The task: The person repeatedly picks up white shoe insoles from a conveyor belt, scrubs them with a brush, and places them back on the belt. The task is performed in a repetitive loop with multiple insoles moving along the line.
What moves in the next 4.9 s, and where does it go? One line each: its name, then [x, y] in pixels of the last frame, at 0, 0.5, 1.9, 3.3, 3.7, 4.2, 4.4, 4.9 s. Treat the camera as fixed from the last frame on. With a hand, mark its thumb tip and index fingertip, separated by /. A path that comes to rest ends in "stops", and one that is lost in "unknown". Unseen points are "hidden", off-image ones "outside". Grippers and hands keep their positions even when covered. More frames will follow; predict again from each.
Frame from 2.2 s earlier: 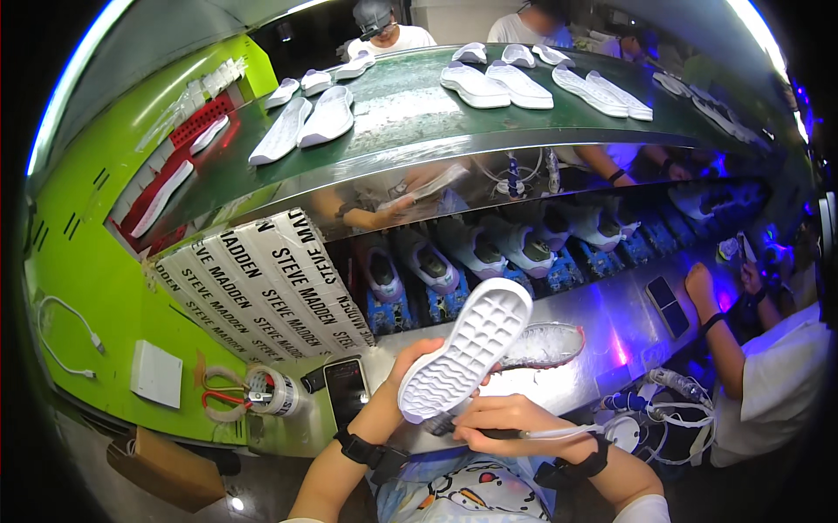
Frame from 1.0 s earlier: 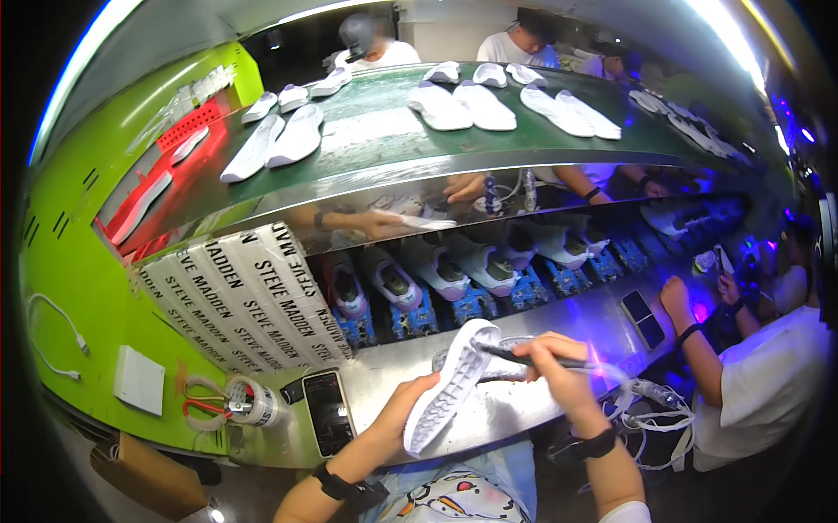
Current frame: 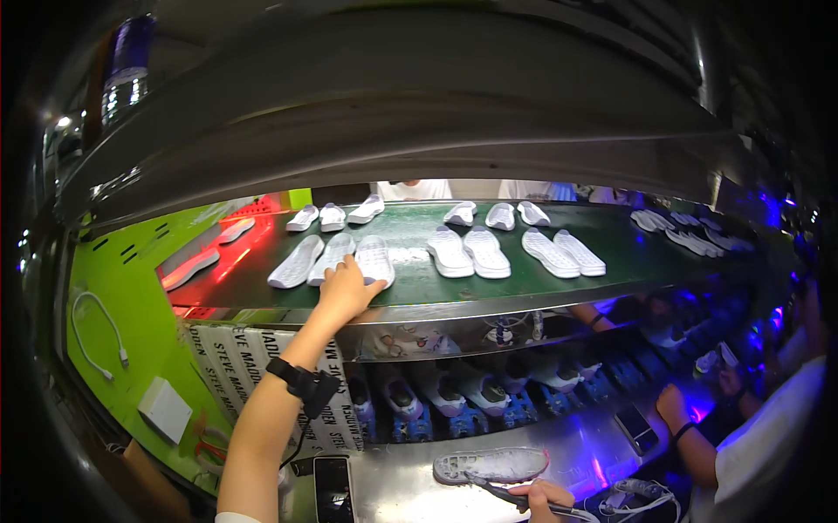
white shoe sole: [449, 252] [436, 253] [438, 456] [437, 450] [460, 453] [479, 472] [472, 484] [477, 464]
black brush with hose: [521, 501] [523, 485] [444, 519] [467, 502] [477, 512] [500, 505] [521, 493] [509, 506]
left hand: [385, 285]/[351, 259] [430, 255]/[412, 254] [407, 463]/[439, 463] [415, 451]/[460, 453] [437, 451]/[476, 460] [470, 473]/[484, 473] [482, 470]/[480, 486] [454, 460]/[492, 463]
right hand: [540, 499]/[525, 493] [532, 480]/[529, 465] outside/[424, 514] [456, 496]/[442, 497] [462, 511]/[454, 512] [486, 508]/[480, 509] [508, 496]/[502, 502] [505, 494]/[501, 488]

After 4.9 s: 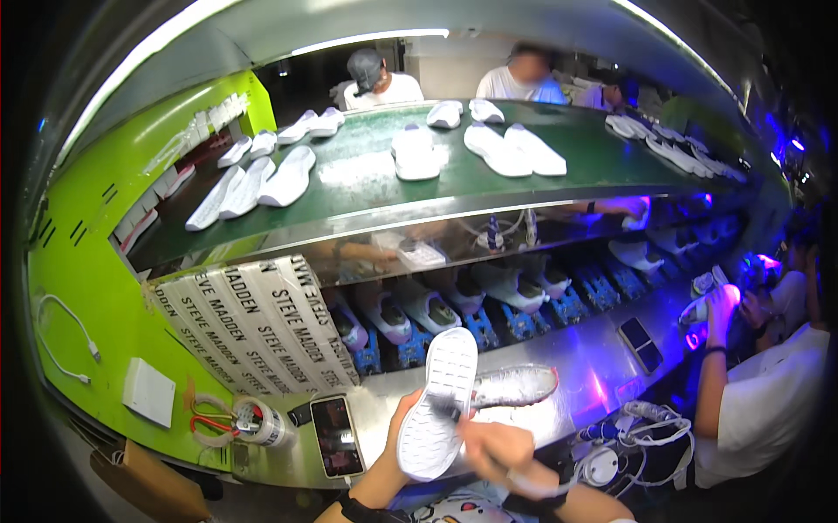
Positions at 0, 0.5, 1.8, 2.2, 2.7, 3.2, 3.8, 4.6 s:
white shoe sole: [439, 403] [307, 171] stops
white shoe sole: [415, 152] [415, 152] [424, 408] [438, 397] [440, 441] [435, 397] [459, 384] [482, 420]
black brush with hose: [482, 448] [525, 423] [453, 457] [456, 474] [520, 455] [448, 471] [498, 447] [543, 425]
left hand: [419, 394]/[461, 393] [417, 174]/[436, 175] [390, 415]/[421, 403] [402, 393]/[443, 392] [445, 408]/[465, 424] [413, 401]/[449, 382] [430, 373]/[477, 375] [490, 400]/[490, 416]
right hand: [475, 434]/[470, 427] [549, 409]/[526, 413] [444, 462]/[437, 448] [451, 480]/[433, 468] [508, 469]/[491, 462] [441, 468]/[435, 454] [480, 455]/[470, 459] [525, 428]/[520, 436]

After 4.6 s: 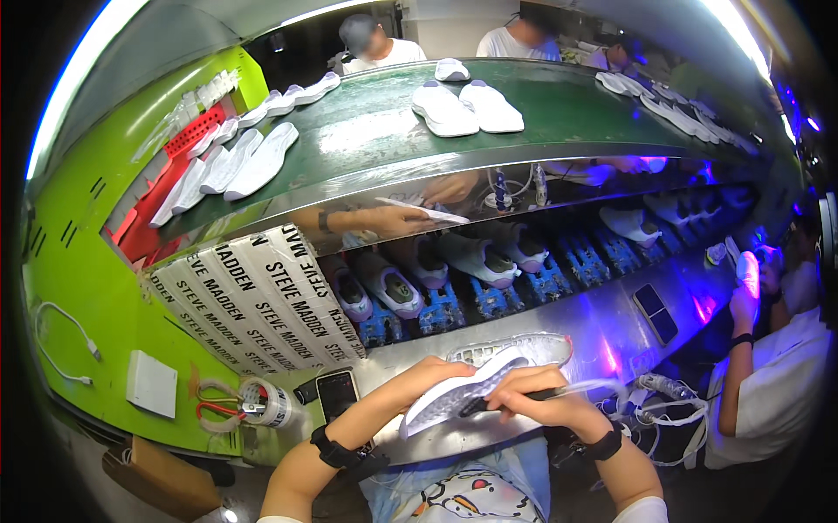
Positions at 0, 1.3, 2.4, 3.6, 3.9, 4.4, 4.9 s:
white shoe sole: [462, 392] [298, 134] stops
white shoe sole: [444, 110] [437, 99] [438, 392] [466, 365] [452, 364] [452, 347] [500, 360]
black brush with hose: [521, 399] [563, 380] [485, 418] [516, 399] [484, 427] [500, 435] [530, 425]
left hand: [472, 371]/[474, 387] [435, 102]/[422, 113] [408, 396]/[440, 382] [440, 364]/[482, 346] [424, 369]/[460, 345] [418, 349]/[471, 334] [457, 357]/[495, 362]
right hand: [503, 401]/[499, 409] [578, 386]/[557, 379] [458, 435]/[450, 419] [511, 401]/[504, 380] [472, 424]/[465, 409] [484, 421]/[471, 425] [509, 425]/[502, 427]

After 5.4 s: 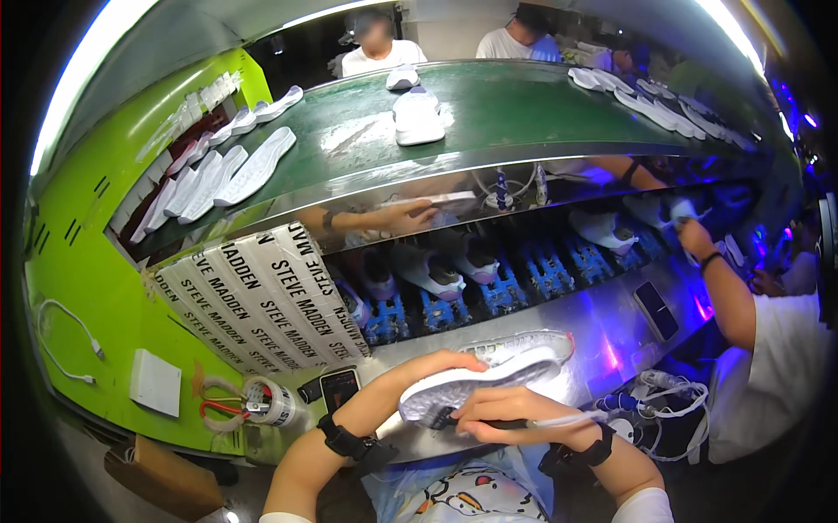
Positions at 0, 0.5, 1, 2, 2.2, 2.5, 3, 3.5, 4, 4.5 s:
white shoe sole: [477, 386] [462, 380] [338, 205] [258, 154] stops
white shoe sole: [418, 116] [418, 116] [418, 116] [388, 351] [441, 394] [424, 385] [459, 389] [444, 393] [436, 358] [431, 344]
black brush with hose: [495, 422] [564, 357] [564, 403] [530, 400] [470, 382] [457, 398] [471, 436] [535, 413] [446, 442] [471, 431]
left hand: [462, 379]/[479, 371] [448, 368]/[469, 375] [349, 217]/[396, 197] [370, 352]/[405, 338] [410, 390]/[443, 382] [391, 384]/[423, 370] [435, 364]/[459, 375] [446, 366]/[468, 375] [414, 365]/[448, 339] [398, 343]/[455, 330]
right hand: [474, 430]/[473, 429] [544, 351]/[539, 360] [584, 404]/[550, 398] [511, 414]/[502, 393] [456, 400]/[451, 384] [440, 416]/[433, 401] [453, 455]/[431, 442] [521, 429]/[506, 417] [440, 434]/[432, 415] [449, 422]/[437, 424]

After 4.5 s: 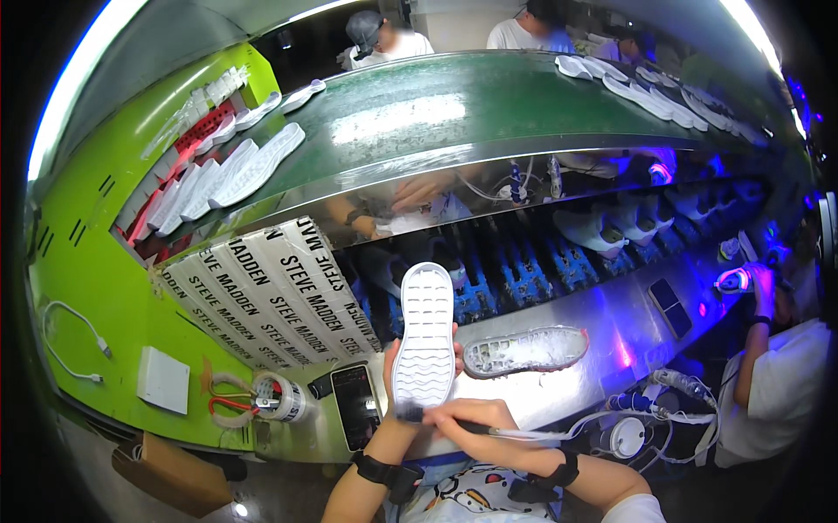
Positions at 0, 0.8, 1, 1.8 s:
white shoe sole: [424, 340] [494, 377] [489, 383] [466, 385]
black brush with hose: [461, 424] [480, 438] [514, 429] [573, 362]
left hand: [393, 339]/[449, 326] [453, 382]/[478, 365] [468, 379]/[489, 368] [459, 368]/[476, 375]
right hand: [440, 415]/[429, 416] [470, 442]/[471, 438] [484, 434]/[481, 432] [568, 347]/[551, 360]

